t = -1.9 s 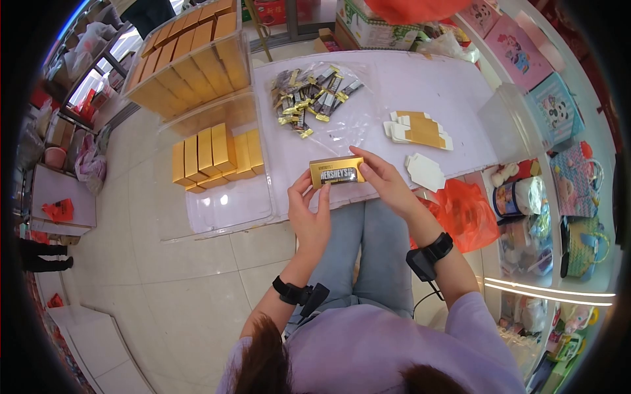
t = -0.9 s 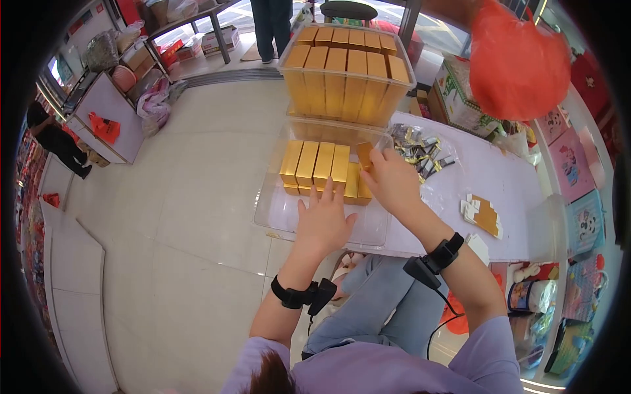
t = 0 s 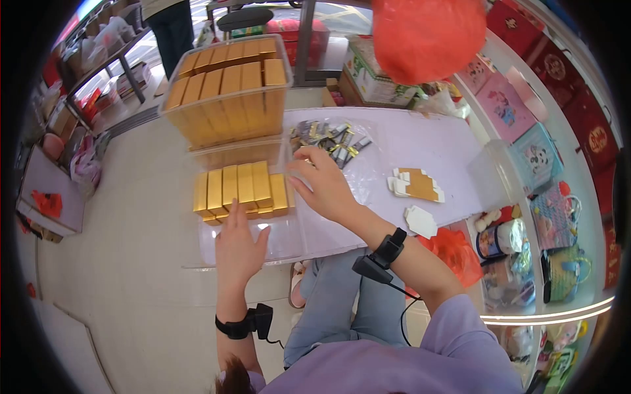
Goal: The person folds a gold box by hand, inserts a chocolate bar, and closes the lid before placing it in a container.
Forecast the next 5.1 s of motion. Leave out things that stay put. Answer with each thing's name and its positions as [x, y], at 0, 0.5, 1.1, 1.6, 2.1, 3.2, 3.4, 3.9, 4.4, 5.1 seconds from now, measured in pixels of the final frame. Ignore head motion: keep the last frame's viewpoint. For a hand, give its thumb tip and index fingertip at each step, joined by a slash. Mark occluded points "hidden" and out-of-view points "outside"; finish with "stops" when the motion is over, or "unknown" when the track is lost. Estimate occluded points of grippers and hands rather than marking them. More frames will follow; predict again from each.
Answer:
gold Hershey's window box: [418, 183] [411, 182] [426, 193] [420, 246] [411, 258] [398, 266] [392, 245] [377, 234] [394, 247] [383, 253]
left hand: [263, 230]/[241, 208] [252, 228]/[236, 207] [318, 232]/[312, 210] [403, 249]/[407, 229] [397, 262]/[404, 237] [385, 246]/[377, 251] [369, 232]/[359, 244] [385, 246]/[367, 209] [379, 257]/[372, 218] [387, 255]/[368, 212]
right hand: [297, 183]/[296, 171] [421, 199]/[423, 173] [433, 213]/[439, 179] [430, 263]/[433, 223] [421, 273]/[423, 233] [403, 259]/[401, 253] [412, 267]/[413, 223] [386, 265]/[384, 242] [401, 244]/[409, 225] [394, 244]/[393, 218]

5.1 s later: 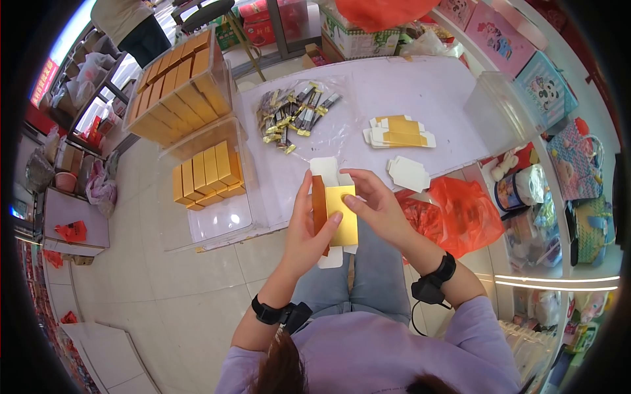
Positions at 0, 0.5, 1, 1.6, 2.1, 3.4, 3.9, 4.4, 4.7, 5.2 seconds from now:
gold Hershey's window box: [335, 214] [340, 217] [340, 223] [339, 224] [340, 223] [335, 221] [331, 217] [317, 192] stops
left hand: [339, 216]/[310, 171] [339, 218]/[328, 185] [344, 224]/[337, 201] [342, 222]/[334, 198] [341, 221]/[330, 195] [339, 216]/[320, 189] [331, 210]/[315, 193] [315, 202]/[298, 194] [317, 210]/[303, 198] [309, 210]/[307, 188]
right hand: [343, 202]/[343, 172] [342, 204]/[340, 188] [353, 172]/[345, 175] [338, 184]/[336, 187] [334, 190]/[333, 188] [333, 194]/[332, 191] [332, 200]/[323, 189] [333, 214]/[324, 185] [341, 201]/[330, 175] [337, 200]/[325, 178]

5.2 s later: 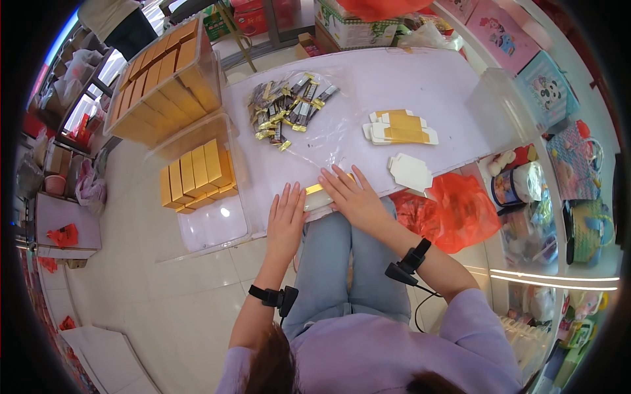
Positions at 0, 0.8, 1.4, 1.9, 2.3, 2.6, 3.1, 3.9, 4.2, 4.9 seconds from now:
gold and white insert card: [410, 171] [411, 173] [385, 214] [364, 214] [362, 219] [358, 221] [353, 226] [349, 228] [345, 229] [365, 201]
left hand: [306, 212]/[305, 189] [307, 210]/[305, 191] [363, 221]/[359, 202] [344, 213]/[338, 210] [341, 216]/[336, 199] [337, 217]/[336, 210] [333, 218]/[333, 211] [337, 224]/[335, 229] [339, 231]/[335, 229] [308, 210]/[302, 185]
right hand: [336, 201]/[324, 178] [414, 197]/[418, 176] [394, 206]/[391, 202] [373, 210]/[382, 192] [370, 211]/[367, 195] [367, 214]/[362, 205] [359, 221]/[361, 209] [358, 223]/[364, 221] [361, 227]/[355, 219] [373, 215]/[377, 194]

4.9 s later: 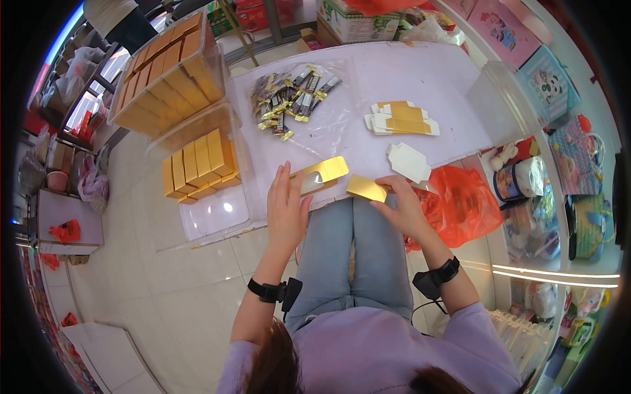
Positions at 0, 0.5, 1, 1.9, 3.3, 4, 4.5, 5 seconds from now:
gold and white insert card: [367, 188] [351, 179] [321, 183] [313, 184] [311, 187] [307, 185] stops
small Hershey's chocolate bar: hidden hidden hidden hidden hidden hidden [304, 103] [308, 124]
left hand: [310, 199]/[304, 173] [298, 200]/[304, 176] [302, 199]/[282, 168] [299, 200]/[287, 173] [299, 199]/[289, 174] [297, 196]/[294, 182] [292, 193]/[293, 179] [295, 194]/[287, 175]
right hand: [375, 204]/[379, 183] [357, 191]/[357, 169] [339, 189]/[347, 144] [335, 178]/[332, 169] [336, 181]/[331, 174] [363, 155]/[353, 147] [314, 120]/[300, 106] [337, 125]/[333, 115]

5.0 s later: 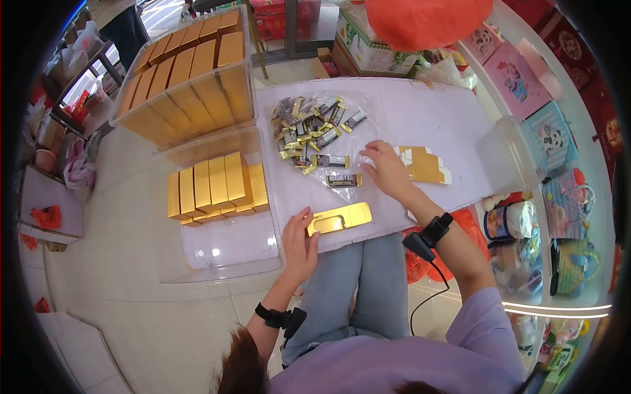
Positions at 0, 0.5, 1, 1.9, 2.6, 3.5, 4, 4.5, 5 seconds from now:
small Hershey's chocolate bar: [332, 161] [333, 158] [347, 156] [354, 160] [353, 222] [330, 227] stops
small Hershey's chocolate bar: [343, 180] [343, 180] [343, 180] [343, 180] [343, 180] [343, 180] [375, 193] [360, 224] [331, 223]
right hand: [363, 166]/[360, 155] [344, 165]/[342, 155] [360, 160]/[356, 149] [367, 168]/[360, 155] [373, 217]/[363, 214] [361, 191]/[361, 180] [382, 198]/[382, 191] [363, 216]/[355, 208] [358, 221]/[352, 213]

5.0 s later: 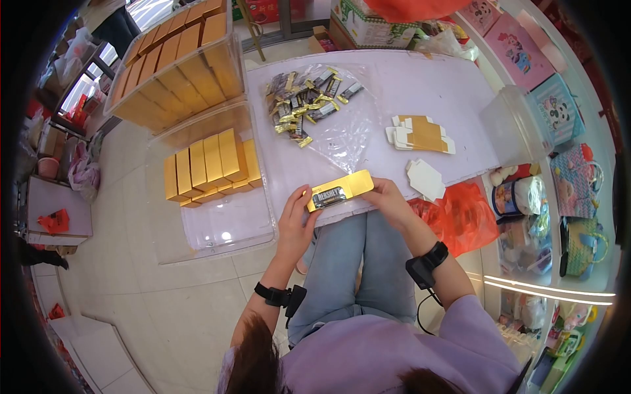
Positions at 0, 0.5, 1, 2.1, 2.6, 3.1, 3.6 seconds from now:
gold Hershey's window box: [336, 192] [337, 193] [353, 201] [342, 211] stops
small Hershey's chocolate bar: [329, 194] [327, 195] [343, 202] hidden hidden hidden hidden
left hand: [319, 212]/[311, 190] [318, 212]/[310, 191] [333, 216]/[331, 193] [328, 212]/[331, 198] [332, 223]/[333, 202] [332, 220]/[336, 203] [329, 216]/[336, 202]
right hand: [358, 192]/[351, 184] [361, 197]/[356, 179] [364, 216]/[359, 176] [356, 211]/[343, 202] [349, 219]/[344, 198] stops

